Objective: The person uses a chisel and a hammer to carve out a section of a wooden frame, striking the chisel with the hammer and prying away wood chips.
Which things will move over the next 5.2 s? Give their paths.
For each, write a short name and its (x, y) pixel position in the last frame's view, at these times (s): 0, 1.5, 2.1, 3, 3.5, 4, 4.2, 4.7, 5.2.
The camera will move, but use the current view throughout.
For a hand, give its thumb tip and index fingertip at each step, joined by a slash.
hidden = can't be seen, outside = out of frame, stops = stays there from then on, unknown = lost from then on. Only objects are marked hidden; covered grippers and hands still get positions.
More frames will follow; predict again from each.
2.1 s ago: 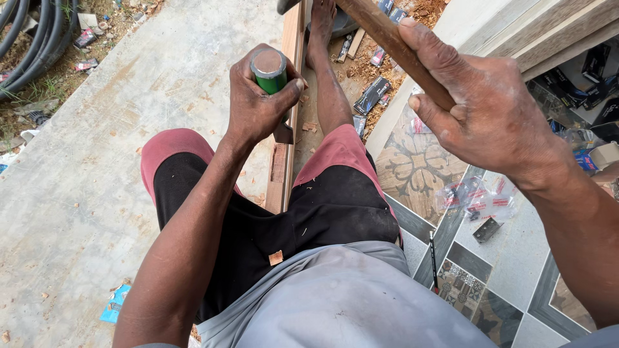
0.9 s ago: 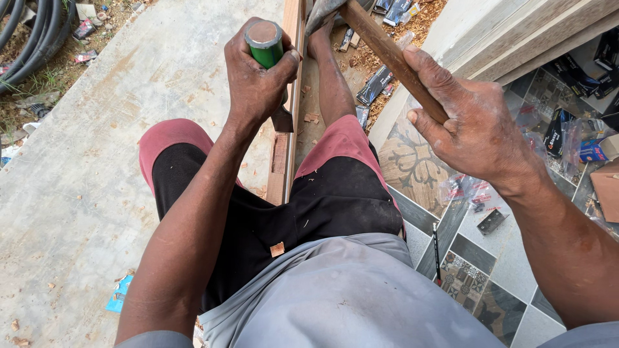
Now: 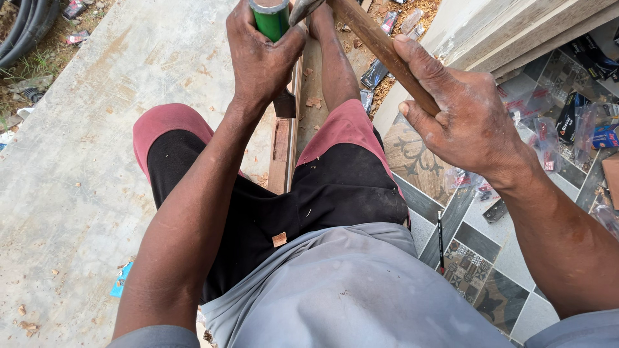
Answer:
green-handled chisel: (275, 37) (264, 50) (277, 57) (280, 39) (283, 36) (293, 39) (280, 32) (284, 36) (275, 34)
wooden-handled hammer: (382, 48) (410, 18) (365, 36) (388, 33) (390, 28) (389, 23) (400, 24) outside outside
left hand: (295, 24)/(282, 18) (286, 34)/(281, 29) (294, 48)/(290, 37) (300, 31)/(289, 26) (304, 32)/(292, 19) (310, 30)/(300, 17) (302, 25)/(292, 11) (305, 26)/(291, 7) (296, 27)/(286, 12)
right hand: (399, 108)/(404, 36) (420, 49)/outside (397, 96)/(381, 19) (413, 99)/(408, 25) (414, 96)/(411, 17) (409, 91)/(409, 9) (414, 83)/outside (473, 10)/outside (434, 42)/outside

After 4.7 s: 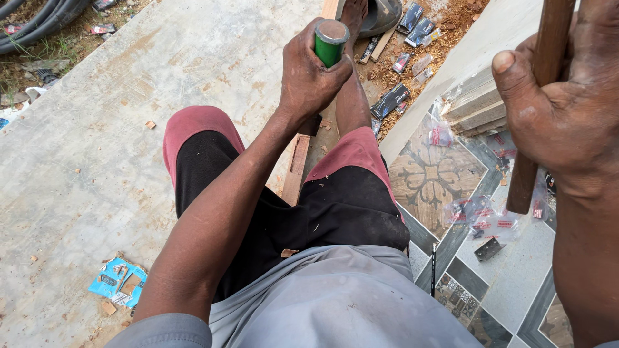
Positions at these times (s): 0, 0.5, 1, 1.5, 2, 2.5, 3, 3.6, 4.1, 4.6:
green-handled chisel: (325, 62) (317, 59) (317, 57) (323, 83) (239, 110) (237, 118) (236, 120) (254, 107) (252, 108) (260, 117)
wooden-handled hammer: (551, 48) (519, 60) (507, 64) (410, 132) (369, 193) (369, 197) (367, 198) (366, 196) (367, 196) (373, 181)
left hand: (346, 57)/(337, 38) (338, 56)/(332, 42) (337, 56)/(330, 45) (348, 81)/(347, 65) (250, 86)/(240, 81) (234, 89)/(223, 83) (233, 93)/(222, 86) (261, 86)/(253, 78) (252, 82)/(242, 76) (264, 92)/(259, 89)
right hand: (505, 70)/outside (468, 91)/(479, 7) (454, 89)/(473, 8) (407, 170)/(421, 119) (369, 223)/(378, 184) (365, 225)/(374, 186) (365, 226)/(372, 187) (365, 226)/(372, 187) (366, 224)/(373, 185) (374, 210)/(382, 168)

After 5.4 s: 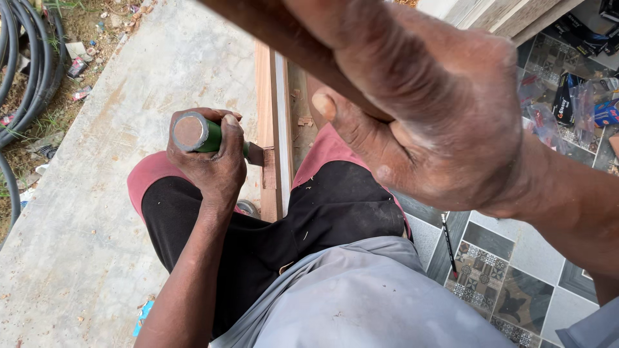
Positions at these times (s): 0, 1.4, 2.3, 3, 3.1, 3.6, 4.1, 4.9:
green-handled chisel: (219, 140) (214, 130) (207, 139) (226, 151) (228, 155) (229, 167) (216, 154) (216, 150)
wooden-handled hammer: (305, 48) (353, 106) (349, 118) (348, 122) (348, 122) (336, 112) (320, 118) (280, 131)
left hand: (228, 118)/(219, 119) (225, 106)/(217, 103) (209, 113)/(200, 108) (237, 129)/(227, 125) (240, 133)/(229, 129) (245, 141)/(230, 142) (225, 130)/(212, 129) (232, 119)/(221, 121)
right hand: (319, 132)/(263, 100) (384, 151)/(372, 96) (376, 158)/(366, 110) (376, 160)/(364, 114) (376, 159)/(364, 114) (372, 150)/(364, 106) (357, 156)/(345, 115) (350, 146)/(316, 129)

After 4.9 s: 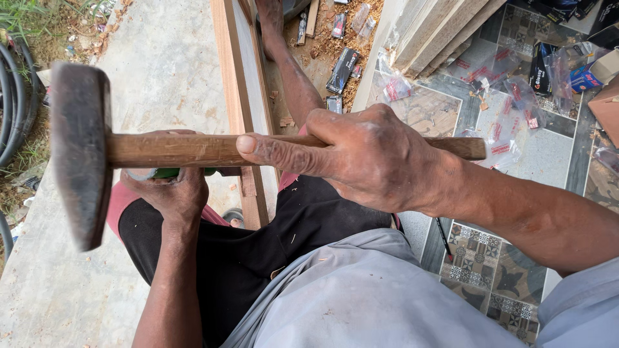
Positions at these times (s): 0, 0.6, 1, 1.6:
green-handled chisel: (179, 170) (180, 146) (182, 129) (181, 109)
wooden-handled hammer: (222, 150) (210, 126) (266, 118) (338, 171)
left hand: (191, 137)/(180, 140) (194, 123)/(180, 119) (195, 109)/(184, 105) (182, 73)/(181, 68)
right hand: (304, 153)/(252, 145) (290, 136)/(204, 126) (318, 152)/(278, 112) (350, 200)/(343, 160)

